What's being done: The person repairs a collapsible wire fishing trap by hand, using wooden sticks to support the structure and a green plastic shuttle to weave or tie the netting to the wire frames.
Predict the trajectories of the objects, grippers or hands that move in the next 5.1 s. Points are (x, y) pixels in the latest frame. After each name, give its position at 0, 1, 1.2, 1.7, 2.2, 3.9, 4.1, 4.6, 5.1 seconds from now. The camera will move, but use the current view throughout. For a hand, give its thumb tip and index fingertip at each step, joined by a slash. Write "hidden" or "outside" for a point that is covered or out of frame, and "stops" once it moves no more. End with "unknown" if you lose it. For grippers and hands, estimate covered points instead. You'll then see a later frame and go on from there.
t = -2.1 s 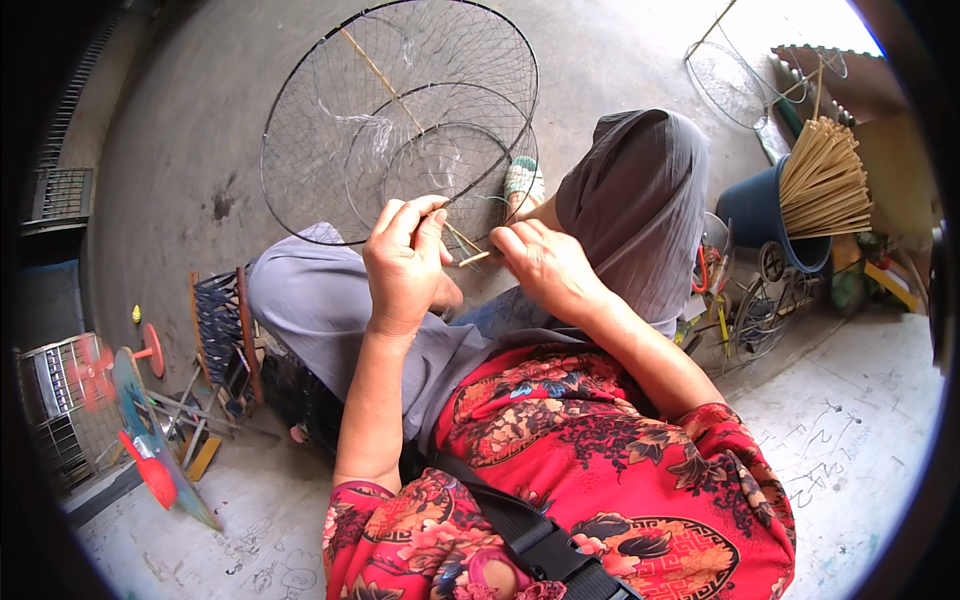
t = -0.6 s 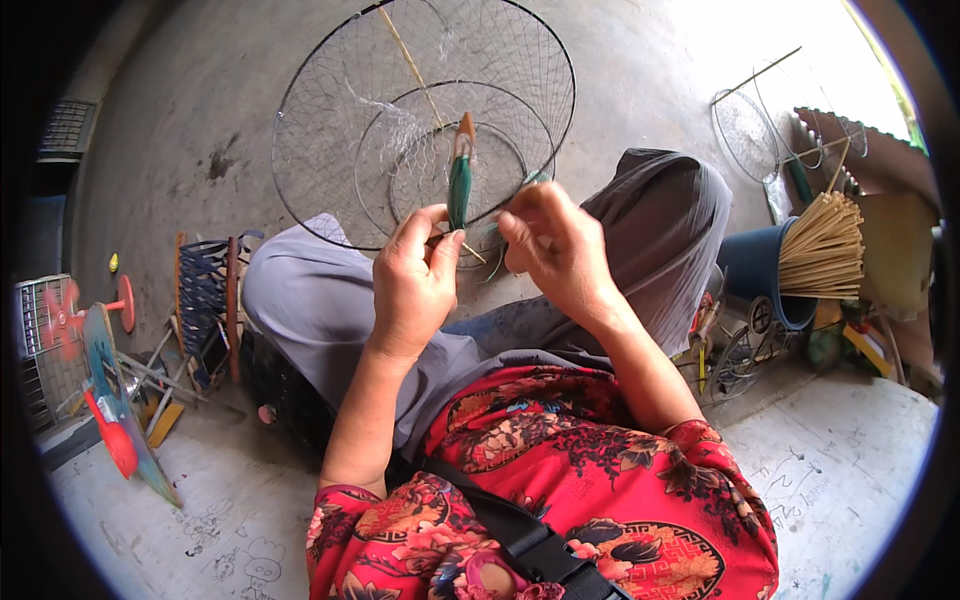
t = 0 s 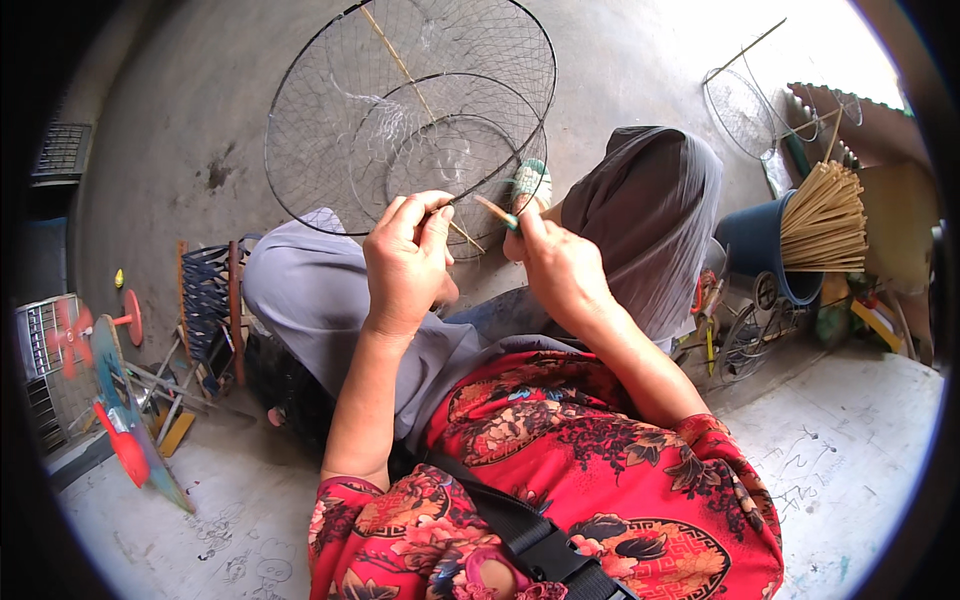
round wire and net fishing trap: (415, 120) (412, 127) (420, 120) (417, 118) (415, 116) (397, 108) (398, 107) (404, 123) (417, 121)
netting shuttle with green twine: (507, 219) (642, 470) (613, 335) (489, 231) (490, 218) (489, 264) (400, 93) (573, 240) (480, 252)
left hand: (433, 209)/(434, 201) (419, 198)/(417, 190) (430, 199)/(428, 190) (427, 208)/(428, 198) (426, 208)/(426, 199) (423, 203)/(427, 188) (435, 215)/(436, 202) (415, 206)/(416, 195) (419, 219)/(418, 206)
right hand: (510, 248)/(511, 235) (539, 443)/(531, 429) (550, 336)/(555, 314) (485, 235)/(496, 229) (499, 227)/(500, 220) (429, 267)/(437, 250) (383, 147)/(394, 140) (530, 237)/(530, 220) (462, 277)/(492, 269)

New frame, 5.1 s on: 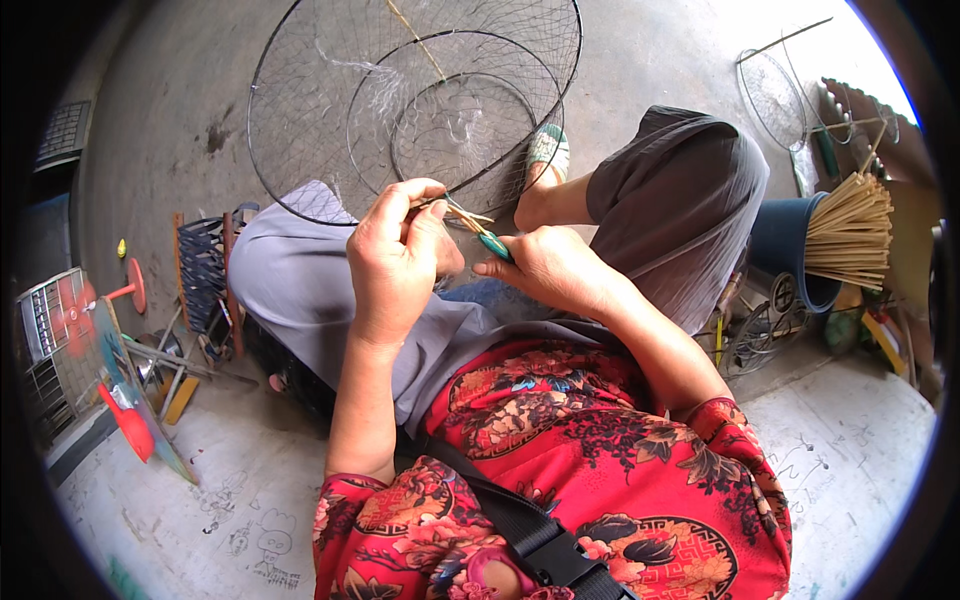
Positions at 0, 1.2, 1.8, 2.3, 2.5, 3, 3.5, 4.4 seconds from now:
netting shuttle with green twine: (489, 240) (527, 224) (669, 358) (525, 231) (503, 273) (564, 248) (433, 156) (555, 309)
left hand: (420, 208)/(420, 193) (435, 207)/(433, 197) (427, 195)/(424, 189) (439, 209)/(438, 194) (445, 206)/(445, 191) (430, 210)/(428, 202) (439, 217)/(433, 206) (434, 210)/(433, 195)
right hand: (468, 269)/(502, 259) (526, 249)/(524, 232) (557, 344)/(537, 324) (449, 263)/(453, 242) (438, 274)/(444, 248) (525, 252)/(551, 247) (461, 230)/(467, 207) (504, 317)/(494, 281)

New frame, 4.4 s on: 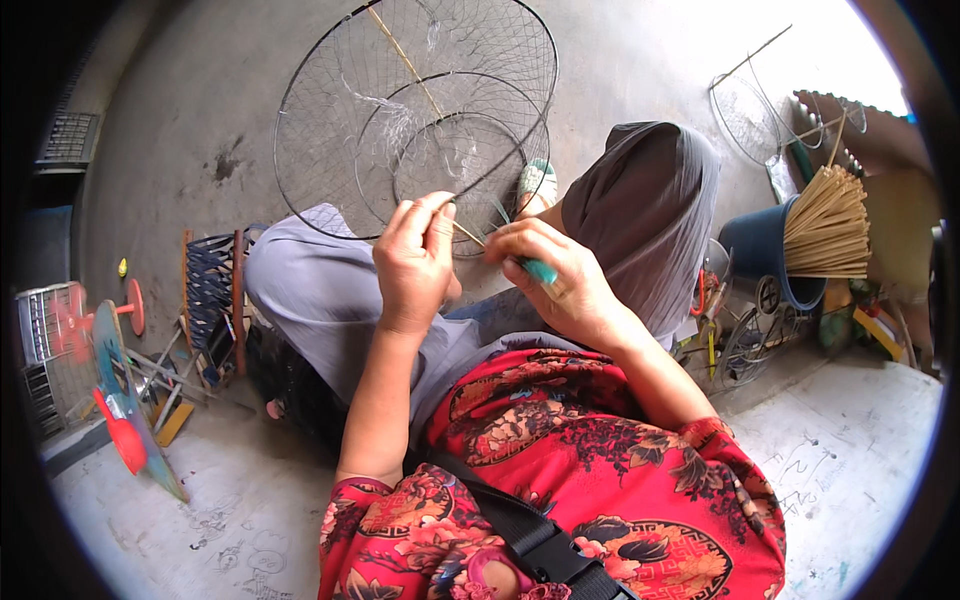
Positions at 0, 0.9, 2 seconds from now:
netting shuttle with green twine: (538, 273) (517, 255) (547, 233)
right hand: (496, 285)/(486, 248) (455, 249)/(460, 254) (517, 247)/(522, 232)

